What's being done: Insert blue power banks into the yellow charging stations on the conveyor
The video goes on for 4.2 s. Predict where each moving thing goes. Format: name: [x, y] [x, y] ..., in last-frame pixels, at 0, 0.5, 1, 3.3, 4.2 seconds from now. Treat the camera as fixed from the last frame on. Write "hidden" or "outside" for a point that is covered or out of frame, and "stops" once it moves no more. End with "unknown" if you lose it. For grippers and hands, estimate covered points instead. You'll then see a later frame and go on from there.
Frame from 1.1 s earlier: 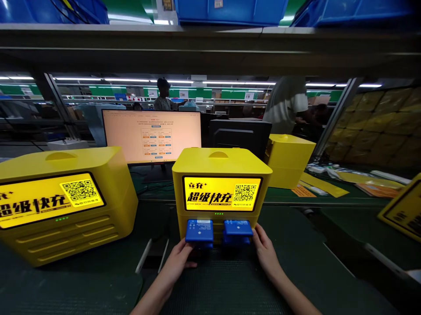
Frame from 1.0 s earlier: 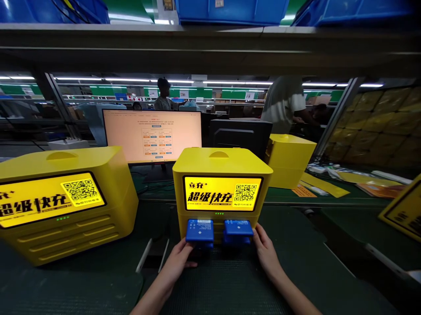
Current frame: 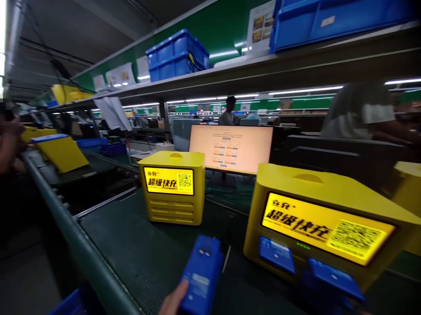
blue power bank: hidden [151, 227] [155, 207] [155, 203] [155, 203]
blue power bank: hidden hidden [182, 246] [182, 205] [182, 205]
blue power bank: [335, 280] [335, 280] [335, 280] [174, 241] [195, 217]

